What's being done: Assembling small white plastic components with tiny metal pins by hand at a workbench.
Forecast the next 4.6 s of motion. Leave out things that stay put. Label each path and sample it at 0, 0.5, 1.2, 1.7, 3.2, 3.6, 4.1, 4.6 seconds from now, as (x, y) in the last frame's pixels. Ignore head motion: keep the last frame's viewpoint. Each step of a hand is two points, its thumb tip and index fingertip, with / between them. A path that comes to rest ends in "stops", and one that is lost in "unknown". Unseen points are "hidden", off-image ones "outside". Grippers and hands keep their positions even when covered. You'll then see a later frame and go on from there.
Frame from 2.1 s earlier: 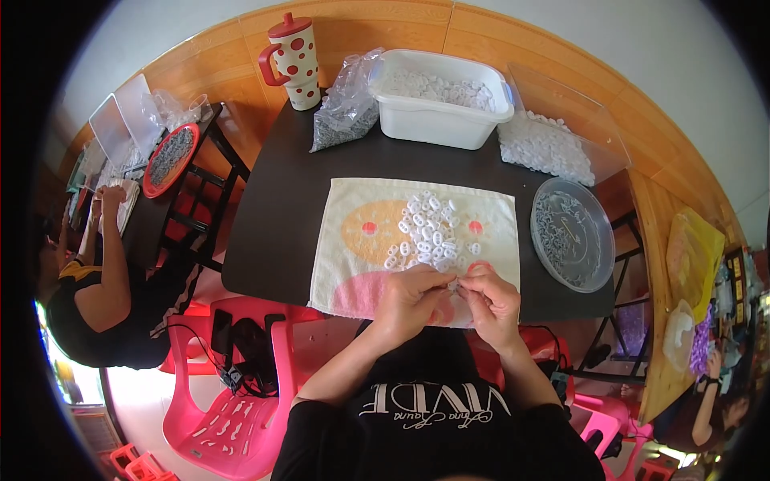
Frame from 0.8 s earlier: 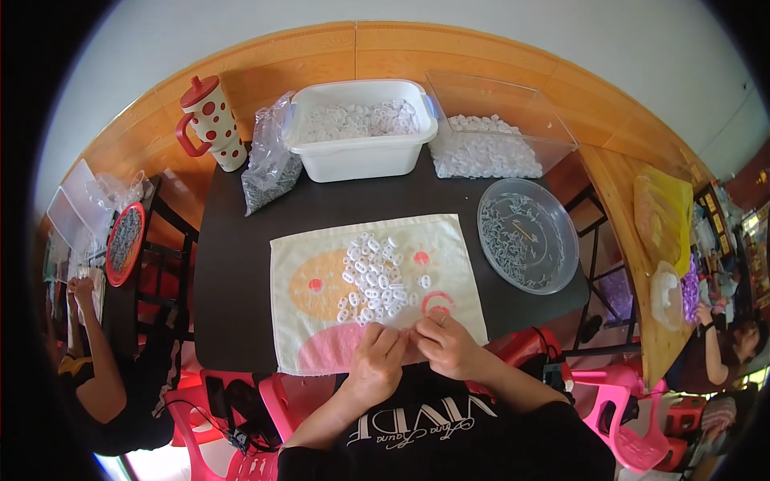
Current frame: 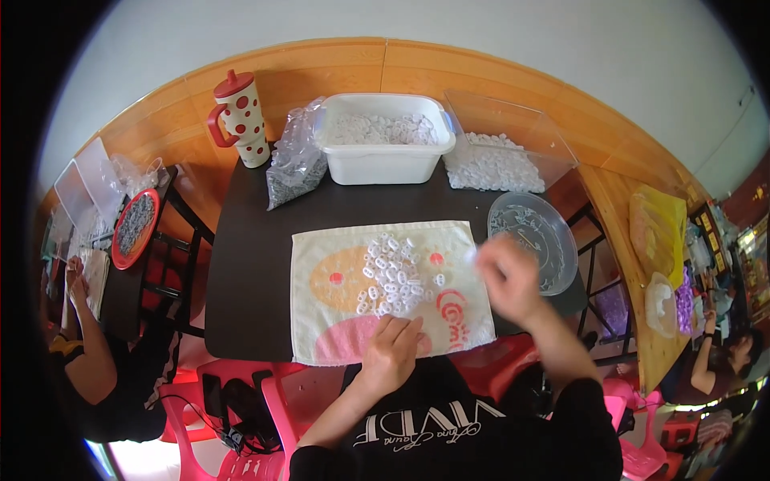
small white plastic component: hidden hidden hidden (407, 302) (418, 310) stops
left hand: (415, 337)/(420, 321) (420, 342)/(428, 326) (414, 310)/(414, 294) (401, 308)/(408, 300) (410, 318)/(417, 302) (414, 319)/(415, 296) stops
right hand: (482, 258)/(483, 257) (429, 255)/(421, 249) (431, 307)/(423, 297) (490, 278)/(492, 270) (429, 307)/(429, 301) (427, 305)/(426, 301) (425, 309)/(421, 308) (433, 308)/(425, 300)

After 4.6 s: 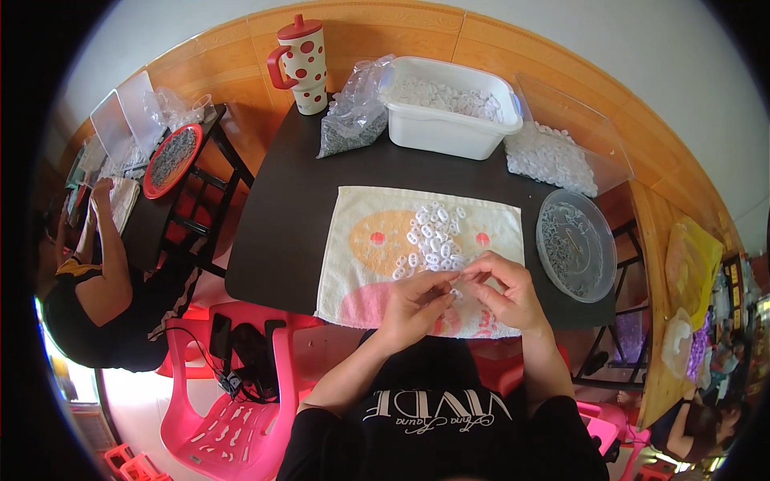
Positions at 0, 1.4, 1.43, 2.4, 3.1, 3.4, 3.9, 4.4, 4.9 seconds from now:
left hand: (449, 298)/(457, 276) (438, 282)/(440, 275) (439, 283)/(442, 276) (444, 289)/(445, 283) (446, 289)/(448, 283) (446, 290)/(448, 287) (444, 283)/(446, 276) (440, 284)/(439, 264) (441, 288)/(441, 267)
right hand: (470, 287)/(464, 278) (459, 272)/(460, 264) (457, 272)/(457, 264) (461, 280)/(448, 276) (461, 275)/(453, 268) (458, 279)/(451, 273) (492, 273)/(490, 267) (471, 305)/(466, 297) (483, 307)/(476, 295)

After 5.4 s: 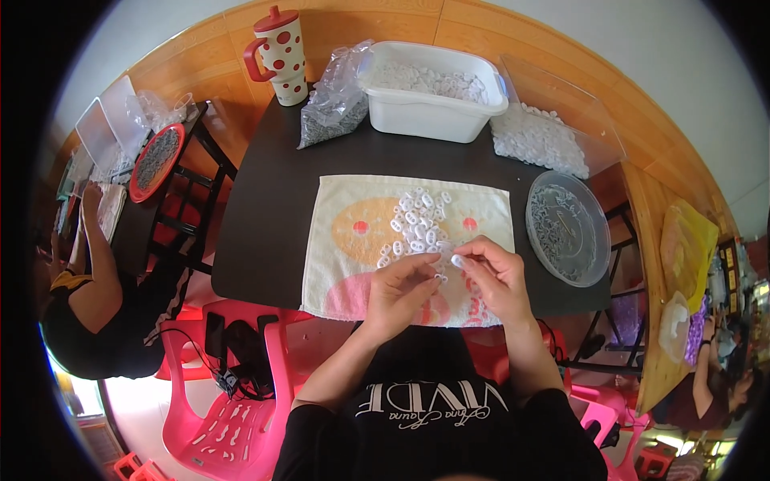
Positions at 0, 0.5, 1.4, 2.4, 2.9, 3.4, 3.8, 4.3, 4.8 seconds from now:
small white plastic component: (457, 260) (446, 263) (445, 272) (459, 266) (453, 280) (432, 275) (444, 269) (432, 270) (433, 268)
thin wooden pick: (567, 227) (567, 227) (567, 227) (567, 227) (567, 227) (567, 227) (565, 220) (528, 241) (464, 273)
left hand: (433, 283)/(436, 256) (436, 286)/(441, 256) (436, 282)/(441, 261) (436, 283)/(442, 266) (441, 290)/(445, 269) (432, 280)/(430, 277) (433, 271)/(441, 265) (423, 273)/(432, 257) (422, 268)/(434, 254)
right hand: (464, 262)/(457, 258) (454, 266)/(450, 261) (454, 275)/(449, 269) (464, 269)/(462, 261) (464, 280)/(462, 274) (504, 274)/(503, 269) (571, 229)/(571, 221) (571, 223)/(566, 214) (459, 292)/(462, 283)

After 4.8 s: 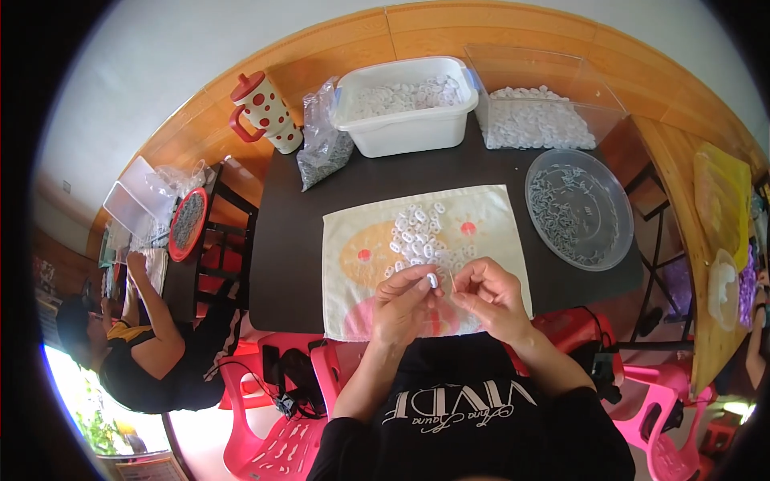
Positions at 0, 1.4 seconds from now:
thin wooden pick: (452, 283) (445, 303)
right hand: (456, 300)/(456, 292) (449, 315)/(448, 292)

